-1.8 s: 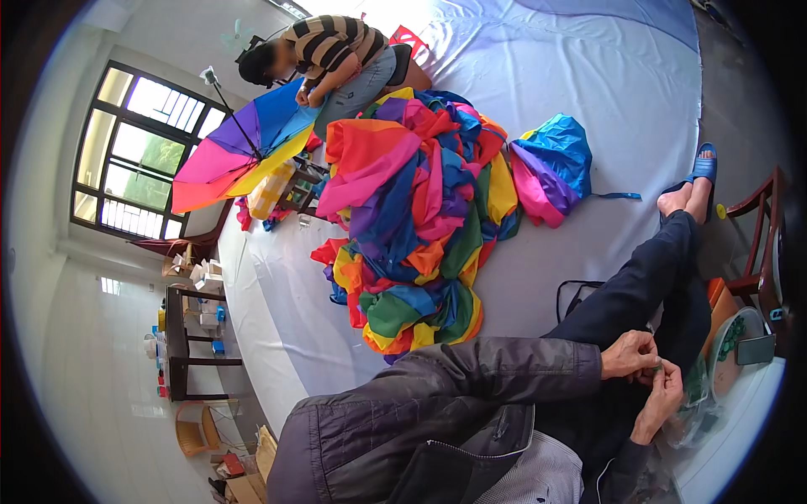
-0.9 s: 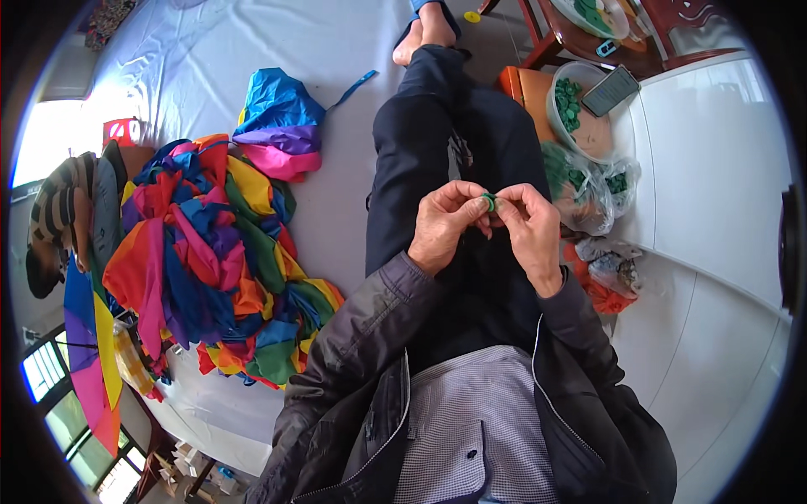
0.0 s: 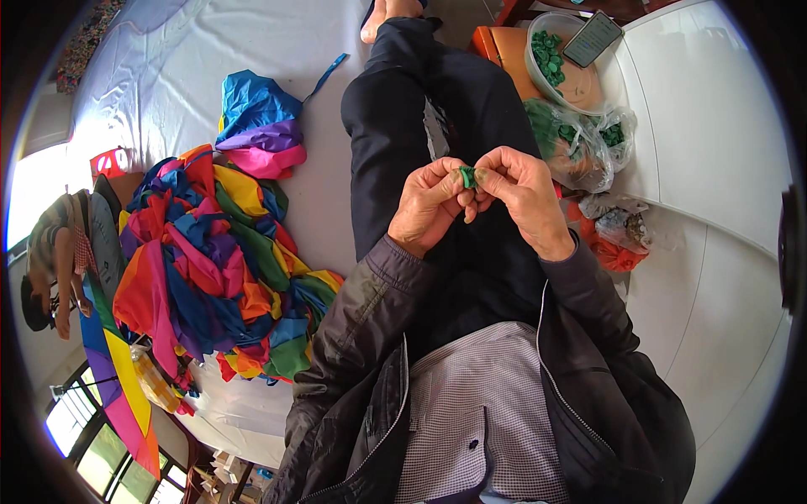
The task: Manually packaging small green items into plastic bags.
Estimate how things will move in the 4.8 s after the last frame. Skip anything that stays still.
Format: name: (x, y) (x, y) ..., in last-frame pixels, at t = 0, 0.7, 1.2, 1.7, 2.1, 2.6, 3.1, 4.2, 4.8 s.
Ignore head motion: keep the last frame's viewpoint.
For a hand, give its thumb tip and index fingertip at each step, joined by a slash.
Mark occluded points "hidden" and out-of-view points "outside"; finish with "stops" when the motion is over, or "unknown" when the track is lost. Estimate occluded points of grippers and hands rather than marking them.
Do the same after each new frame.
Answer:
small green fabric-covered cap: (467, 178) (470, 173) (469, 174) (467, 176) (462, 173) (462, 174) (478, 165) (478, 167) (472, 175)
left hand: (457, 168)/(465, 173) (460, 166)/(465, 169) (460, 167)/(465, 169) (461, 171)/(464, 172) (455, 171)/(452, 168) (453, 174)/(457, 171) (466, 172)/(468, 167) (472, 177)/(471, 173) (460, 179)/(461, 173)

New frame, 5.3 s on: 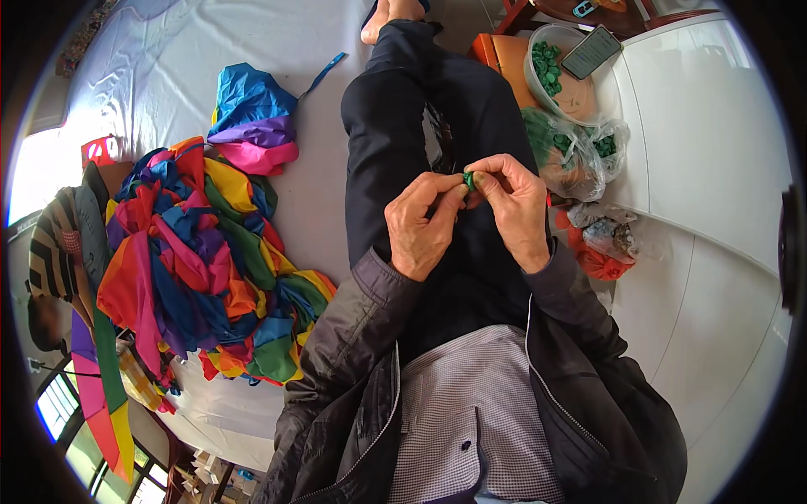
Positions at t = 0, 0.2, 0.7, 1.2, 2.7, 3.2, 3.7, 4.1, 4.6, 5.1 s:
small green fabric-covered cap: (469, 181) (472, 182) (471, 190) (467, 185) (459, 192) (460, 192) (460, 193) (460, 196) (467, 190) (466, 194)
left hand: (459, 186)/(463, 180) (461, 188)/(462, 183) (459, 196)/(457, 191) (457, 191)/(461, 187) (448, 185)/(458, 189) (448, 188)/(450, 190) stops
right hand: (474, 172)/(471, 172) (475, 172)/(472, 172) (476, 178)/(472, 178) (477, 176)/(473, 172) (456, 201)/(467, 183) (457, 201)/(470, 189) (464, 194)/(469, 188) (467, 193)/(471, 192) (475, 185)/(476, 186) (473, 188)/(475, 189)

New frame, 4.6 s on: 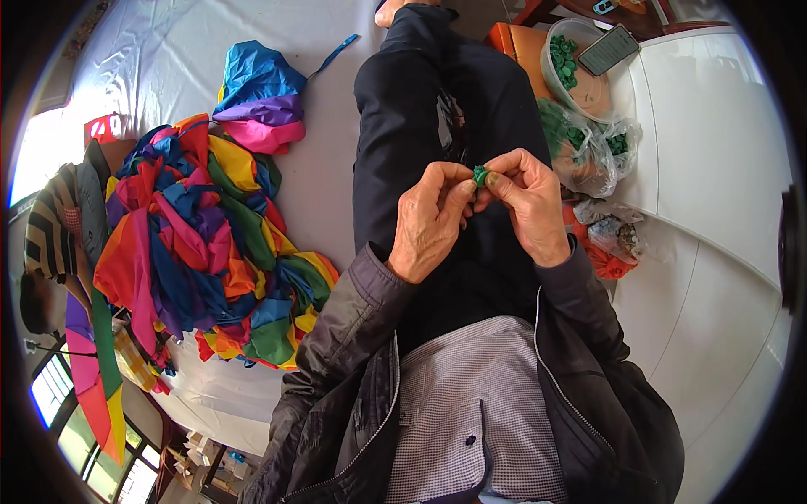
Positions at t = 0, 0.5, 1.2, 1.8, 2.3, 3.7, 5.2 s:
small green fabric-covered cap: (480, 176) (479, 180) (478, 188) (467, 184) (460, 178) (490, 157) (586, 98)
left hand: (464, 180)/(466, 180) (463, 184)/(464, 181) (463, 193)/(467, 196) (463, 187)/(467, 182) (454, 180)/(461, 174) (478, 167)/(473, 165) (461, 170)/(462, 169)
right hand: (489, 171)/(490, 173) (487, 174)/(489, 175) (490, 179)/(486, 182) (480, 187)/(483, 181) (476, 184)/(476, 179) (498, 157)/(495, 154) (589, 90)/(585, 86)

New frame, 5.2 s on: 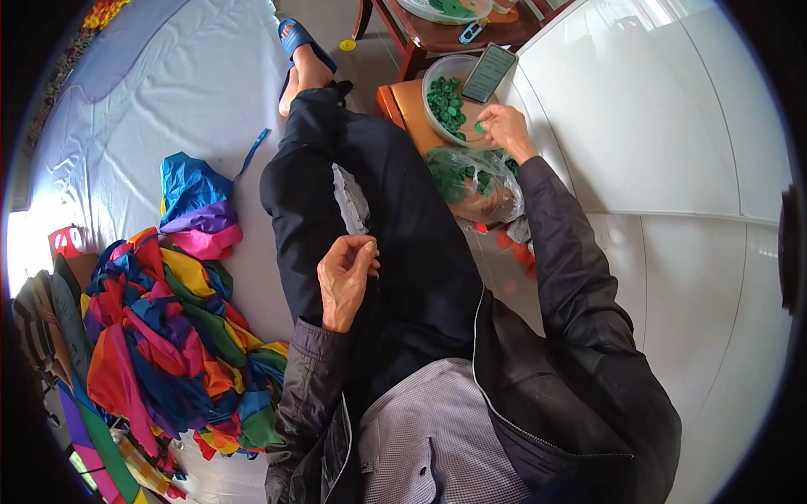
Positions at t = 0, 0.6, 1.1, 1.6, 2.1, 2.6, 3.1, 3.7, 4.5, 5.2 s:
small flat green disc: hidden hidden hidden hidden (424, 219) (406, 244) (408, 244) (376, 238) stops
left hand: (369, 244)/(372, 241) (368, 245)/(371, 243) (377, 244)/(379, 241) (394, 239)/(393, 240) (402, 247)/(404, 228) (400, 249)/(401, 240) (398, 247)/(400, 238) (370, 240)/(371, 235) (375, 242)/(376, 241) (374, 242)/(379, 240)
right hand: (482, 118)/(477, 116) (480, 178)/(476, 171) (468, 174)/(472, 178) (505, 172)/(502, 165) (451, 214)/(449, 199) (415, 243)/(415, 235) (415, 246)/(418, 234) (537, 156)/(535, 151) (519, 156)/(523, 154) (516, 160)/(517, 159)

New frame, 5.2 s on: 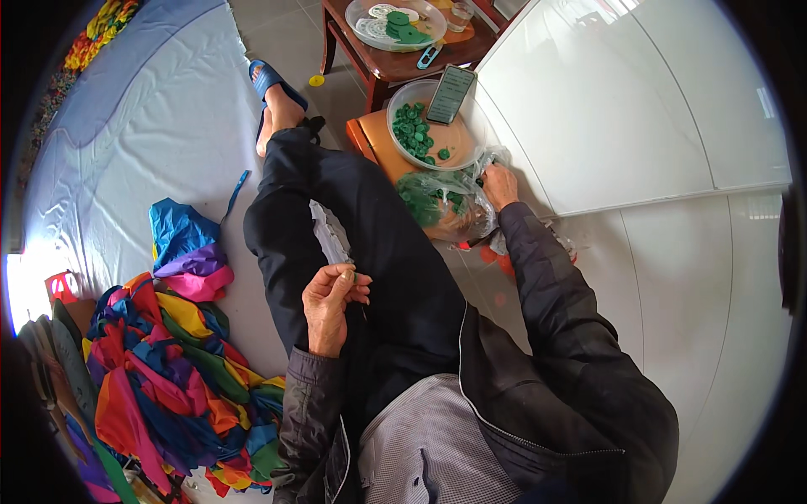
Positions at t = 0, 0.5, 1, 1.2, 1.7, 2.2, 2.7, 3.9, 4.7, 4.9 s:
small gathered green fabric piece: hidden hidden hidden hidden (474, 187) (377, 255) (363, 267) stops
left hand: (348, 272)/(352, 269) (346, 272)/(353, 267) (345, 270)/(352, 267) (343, 270)/(350, 268) (356, 269)/(366, 264) (374, 267)/(372, 256) (364, 275)/(367, 264) (355, 272)/(366, 266) (354, 271)/(361, 264) (355, 272)/(360, 265)
right hand: (486, 175)/(486, 173) (480, 176)/(484, 175) (483, 175)/(486, 173) (496, 169)/(497, 166) (486, 178)/(482, 181) (383, 244)/(385, 244) (369, 261)/(374, 258) stops

